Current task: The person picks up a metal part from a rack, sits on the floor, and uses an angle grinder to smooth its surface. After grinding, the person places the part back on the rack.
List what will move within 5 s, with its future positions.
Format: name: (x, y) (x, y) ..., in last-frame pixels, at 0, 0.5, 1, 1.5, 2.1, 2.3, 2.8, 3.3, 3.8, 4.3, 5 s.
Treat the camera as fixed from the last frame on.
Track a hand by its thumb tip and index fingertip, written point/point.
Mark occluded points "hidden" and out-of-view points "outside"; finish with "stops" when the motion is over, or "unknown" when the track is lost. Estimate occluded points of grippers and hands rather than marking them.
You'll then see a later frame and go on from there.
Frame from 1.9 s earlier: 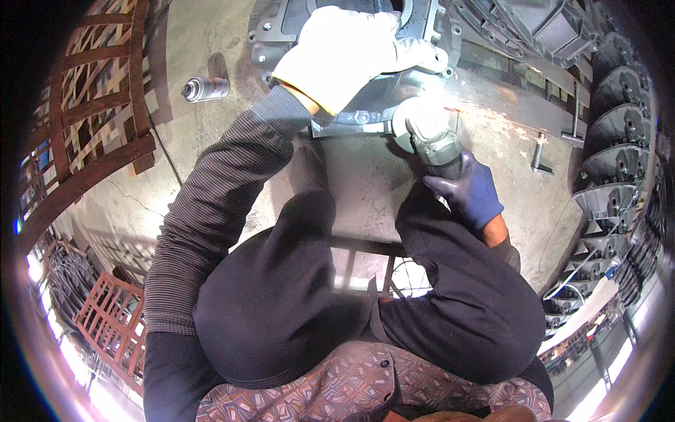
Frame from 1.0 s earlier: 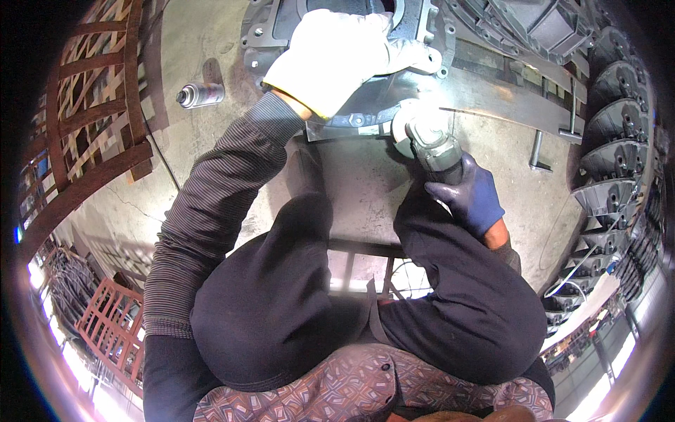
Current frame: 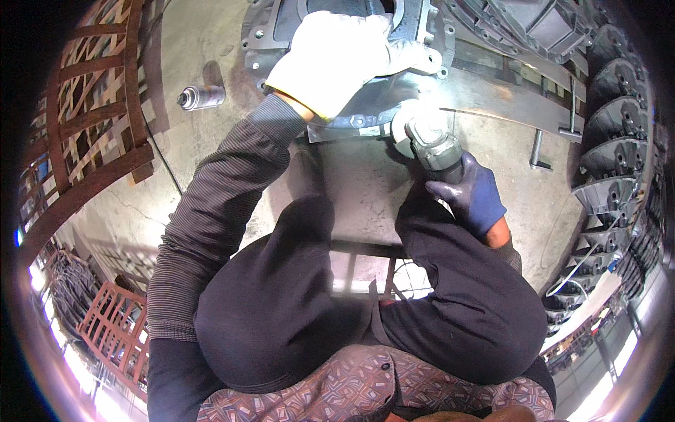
angle grinder: (432, 142) (431, 139) (435, 142) (431, 138) (424, 143) (422, 144) (421, 144) (427, 148) (432, 159) (418, 144) (419, 146)
gray cast metal housing: (348, 49) (346, 50) (345, 50) (343, 49) (337, 50) (336, 52) (335, 54) (335, 53) (338, 54) (345, 51) (349, 52)
left hand: (397, 59)/(378, 27) (397, 53)/(372, 26) (392, 53)/(376, 30) (403, 55)/(394, 30) (394, 61)/(424, 62) (392, 63)/(423, 64) (396, 65)/(422, 66) (397, 64)/(423, 66) (398, 64)/(417, 61) stops
right hand: (428, 185)/(450, 155) (424, 181)/(449, 151) (428, 184)/(451, 155) (425, 179)/(447, 152) (424, 192)/(440, 155) (420, 189)/(438, 152) (419, 188)/(439, 156) (426, 195)/(444, 156) (429, 202)/(447, 161) (418, 187)/(438, 152) (418, 189)/(438, 153)

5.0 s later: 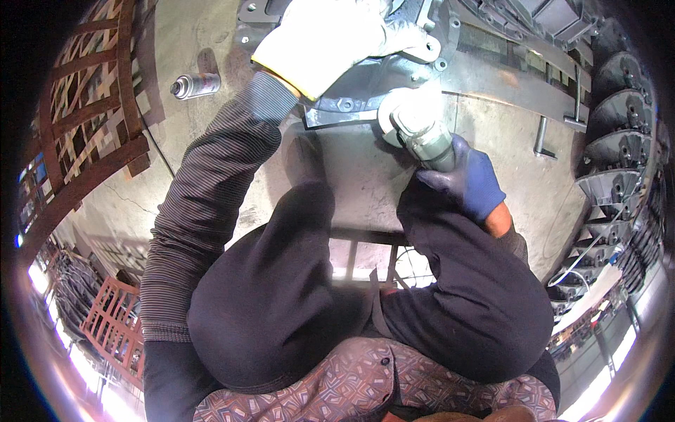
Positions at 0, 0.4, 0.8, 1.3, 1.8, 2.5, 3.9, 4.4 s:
angle grinder: (422, 130) (437, 151) (415, 133) (420, 134) (425, 139) (415, 131) (425, 137) (422, 130)
left hand: (394, 43)/(416, 38) (391, 41)/(403, 27) (389, 42)/(393, 21) (389, 43)/(382, 13) (383, 45)/(372, 11) (376, 34)/(380, 6) (387, 30)/(378, 6) (402, 44)/(420, 38)
right hand: (421, 174)/(441, 138) (432, 192)/(452, 149) (422, 180)/(437, 138) (425, 181)/(443, 139) (426, 182)/(444, 140) (418, 173)/(438, 136) (426, 180)/(442, 135) (423, 175)/(441, 134)

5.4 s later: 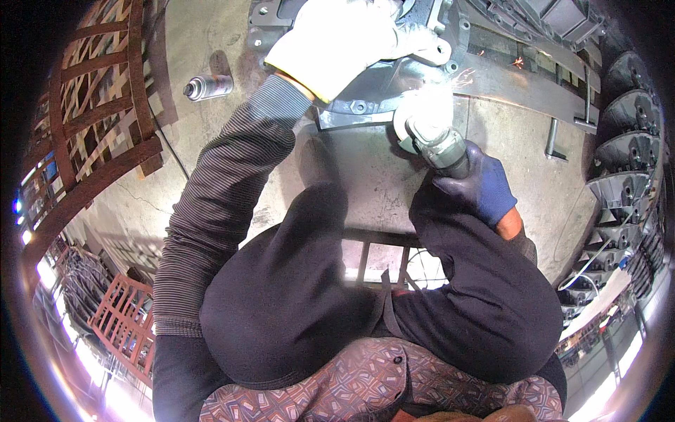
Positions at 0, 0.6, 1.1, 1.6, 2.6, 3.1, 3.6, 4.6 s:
angle grinder: (435, 135) (433, 135) (442, 142) (434, 137) (435, 138) (450, 151) (428, 139) (424, 137)
gray cast metal housing: (358, 35) (358, 34) (356, 35) (356, 34) (359, 32) (362, 20) stops
left hand: (410, 49)/(433, 43) (407, 48)/(430, 41) (406, 48)/(439, 45) (407, 46)/(435, 42) (397, 38)/(402, 18) (382, 41)/(376, 12) (374, 38)/(372, 9) (387, 41)/(376, 12)
right hand: (437, 183)/(453, 136) (438, 181)/(454, 136) (441, 185)/(456, 138) (435, 179)/(454, 136) (437, 182)/(454, 140) (448, 194)/(465, 154) (436, 183)/(450, 143) (429, 180)/(445, 143)

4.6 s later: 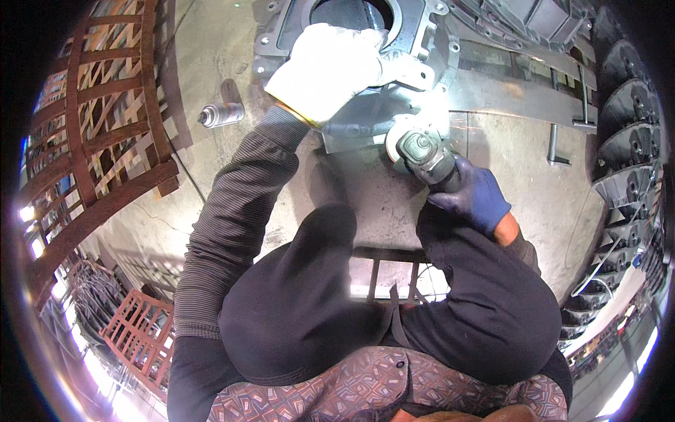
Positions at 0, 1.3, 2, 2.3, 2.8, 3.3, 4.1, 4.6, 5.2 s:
angle grinder: (424, 155) (448, 164) (423, 166) (444, 161) (448, 160) (451, 159) (436, 162) (429, 157) (429, 156)
gray cast metal housing: (355, 52) (355, 52) (360, 54) (361, 46) (369, 48) (369, 44) (367, 63) stops
left hand: (381, 67)/(369, 40) (391, 67)/(383, 38) (405, 63)/(393, 41) (400, 70)/(398, 41) (418, 62)/(408, 42) (373, 61)/(386, 46) (399, 71)/(427, 63) (411, 63)/(427, 53) (409, 64)/(420, 56)
right hand: (431, 197)/(445, 159) (450, 207)/(463, 166) (437, 206)/(446, 166) (448, 207)/(461, 165) (451, 204)/(464, 166) (452, 204)/(465, 166) (442, 204)/(455, 161) (435, 199)/(449, 157) (433, 199)/(448, 159)

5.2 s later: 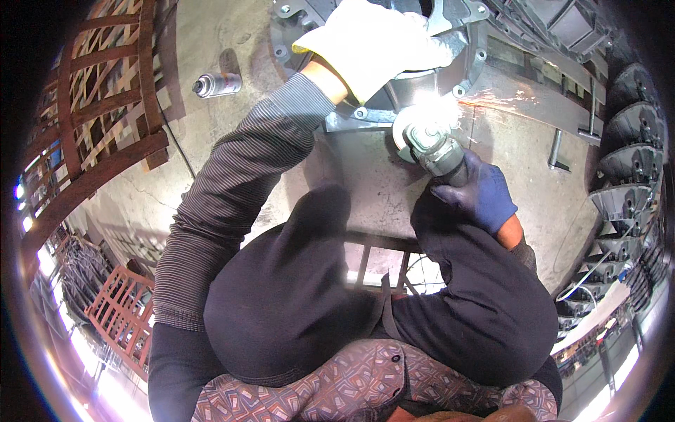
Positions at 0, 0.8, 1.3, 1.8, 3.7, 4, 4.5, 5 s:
angle grinder: (433, 145) (444, 145) (445, 148) (444, 144) (438, 145) (437, 147) (458, 149) (438, 161)
left hand: (429, 47)/(440, 41) (421, 59)/(414, 35) (410, 48)/(426, 37) (435, 59)/(418, 33) (429, 69)/(417, 39) (422, 65)/(418, 35) (421, 65)/(445, 49) (430, 62)/(455, 43)
right hand: (434, 190)/(453, 150) (442, 189)/(462, 150) (448, 194)/(466, 153) (444, 187)/(463, 147) (441, 190)/(457, 149) (442, 195)/(457, 151) (452, 192)/(472, 158) (444, 206)/(456, 166)

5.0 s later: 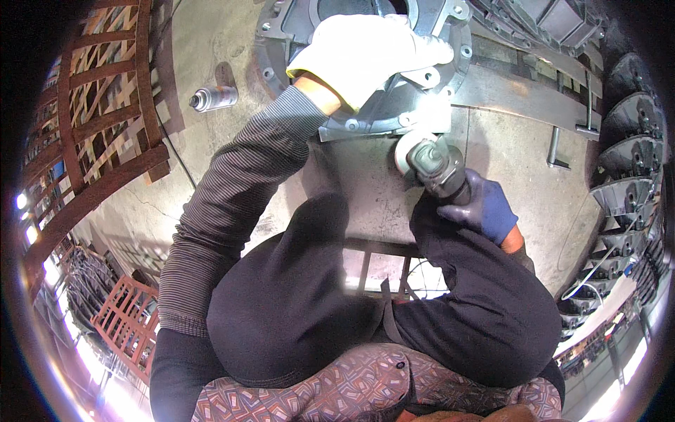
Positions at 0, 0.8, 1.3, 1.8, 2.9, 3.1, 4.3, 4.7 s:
angle grinder: (433, 166) (436, 152) (432, 144) (451, 154) (440, 165) (442, 158) (438, 154) (436, 154)
gray cast metal housing: (363, 51) (361, 45) (361, 46) (370, 40) (366, 45) (370, 36) (371, 51) (368, 51)
left hand: (418, 67)/(443, 47) (412, 58)/(421, 43) (419, 61)/(414, 38) (376, 51)/(388, 26) (403, 61)/(399, 40) (385, 56)/(387, 34) (420, 67)/(420, 48) (413, 69)/(415, 54)
right hand: (440, 211)/(451, 170) (441, 197)/(456, 154) (436, 191)/(452, 151) (450, 199)/(468, 162) (444, 210)/(458, 171) (446, 205)/(461, 168) (445, 203)/(458, 160) (442, 201)/(455, 153)

